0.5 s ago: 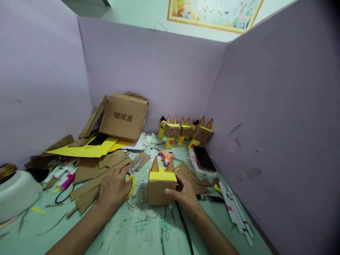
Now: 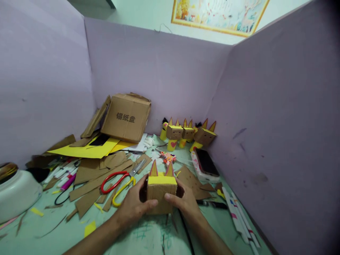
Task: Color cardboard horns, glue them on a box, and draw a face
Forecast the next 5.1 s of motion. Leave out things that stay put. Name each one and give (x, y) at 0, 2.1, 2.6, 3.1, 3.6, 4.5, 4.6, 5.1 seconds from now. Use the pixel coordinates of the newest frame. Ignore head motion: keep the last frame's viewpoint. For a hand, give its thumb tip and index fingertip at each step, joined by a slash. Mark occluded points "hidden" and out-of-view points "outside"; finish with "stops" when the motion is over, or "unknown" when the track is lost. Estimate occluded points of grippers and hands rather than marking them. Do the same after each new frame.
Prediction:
cardboard box head with horns and yellow top: (161, 193) hidden (148, 192) (159, 188) (158, 183) (153, 194) (155, 186) (156, 178)

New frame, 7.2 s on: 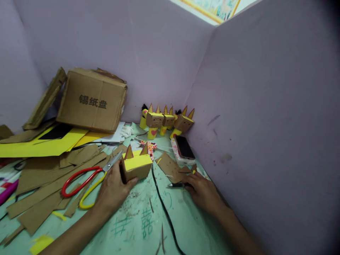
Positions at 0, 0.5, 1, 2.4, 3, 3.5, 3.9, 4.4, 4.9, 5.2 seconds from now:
cardboard box head with horns and yellow top: (137, 166) (137, 167) (134, 165) (140, 176) (139, 176) (137, 175) stops
black pen: (181, 185) (177, 167) (183, 168) (183, 168) (183, 168) (183, 168) (183, 168) (183, 168) (183, 168) (187, 165)
left hand: (134, 175)/(123, 158) (134, 175)/(123, 158) (133, 174)/(121, 159) (133, 190)/(127, 155) (133, 192)/(133, 161) (131, 174)/(131, 169) stops
right hand: (189, 186)/(180, 185) (177, 177)/(177, 176) (184, 183)/(182, 185) (144, 186)/(150, 158) (141, 185)/(148, 159) (144, 185)/(139, 167) (143, 184)/(139, 167) (186, 160)/(180, 157) (228, 177)/(224, 178) (192, 171)/(188, 170)

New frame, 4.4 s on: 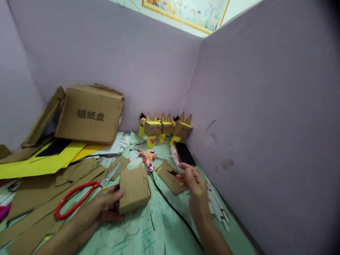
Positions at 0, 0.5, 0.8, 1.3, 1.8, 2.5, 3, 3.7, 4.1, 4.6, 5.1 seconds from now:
cardboard box head with horns and yellow top: (134, 188) (135, 190) (135, 190) (137, 194) (140, 193) (140, 191) (140, 189) (141, 188) (140, 188) stops
black pen: (175, 174) (175, 174) (186, 176) (183, 172) (183, 166) (163, 186) (161, 186) (186, 167) (158, 190) (165, 203) (167, 197)
right hand: (186, 170)/(180, 167) (233, 186)/(229, 187) (195, 181)/(190, 179) (190, 180)/(187, 178) (183, 171)/(182, 161) (149, 200)/(153, 188) (151, 198)/(153, 186) (204, 163)/(191, 157) (154, 183)/(152, 179) (145, 193)/(145, 190) (145, 190)/(145, 196)

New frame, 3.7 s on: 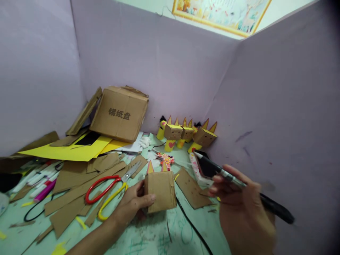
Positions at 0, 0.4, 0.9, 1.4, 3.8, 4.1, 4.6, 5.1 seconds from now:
cardboard box head with horns and yellow top: (160, 191) (160, 191) (160, 195) (161, 194) (159, 194) (159, 195) (157, 192) (156, 184)
black pen: (242, 186) (189, 201) (191, 216) (193, 208) (214, 225) stops
white marker with blue tip: hidden hidden hidden hidden (235, 214) (235, 217) (231, 221) (246, 226)
left hand: (156, 194)/(156, 180) (157, 197)/(159, 181) (155, 205)/(159, 183) (157, 203)/(159, 184) (159, 198)/(154, 182) (159, 198)/(154, 183) (153, 195)/(143, 173) (149, 189)/(146, 176)
right hand: (246, 181)/(225, 170) (178, 189)/(175, 185) (165, 198)/(166, 194) (167, 194)/(165, 200) (240, 217)/(234, 215) (243, 226)/(240, 233) (232, 219)/(229, 218) (247, 221)/(234, 216)

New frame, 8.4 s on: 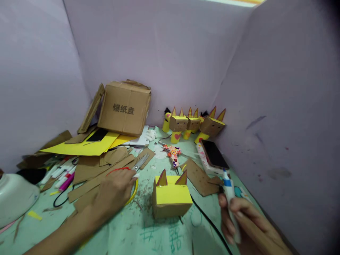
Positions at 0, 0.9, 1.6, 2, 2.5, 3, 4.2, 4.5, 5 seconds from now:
cardboard box head with horns and yellow top: (171, 198) (173, 187) (173, 185) (173, 185) (173, 183) (174, 186) stops
white marker with blue tip: hidden (203, 161) (211, 190) (202, 194) (199, 195) (203, 199) (199, 196) stops
left hand: (135, 177)/(136, 177) (168, 193)/(167, 174) (170, 188)/(168, 176) (168, 190)/(169, 175) (169, 190)/(169, 174) (169, 196)/(168, 176) stops

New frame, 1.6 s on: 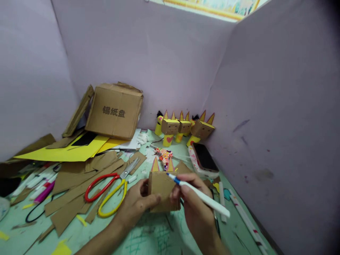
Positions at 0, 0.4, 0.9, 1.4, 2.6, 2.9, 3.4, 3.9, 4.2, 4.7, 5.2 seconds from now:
white marker with blue tip: (199, 195) (191, 199) (188, 200) (192, 204) (188, 201) stops
left hand: (160, 193)/(158, 180) (158, 196)/(160, 180) (158, 196)/(159, 179) (159, 202)/(159, 181) stops
right hand: (186, 184)/(178, 181) (174, 185)/(168, 190) (168, 192)/(167, 191) (169, 188)/(169, 195) stops

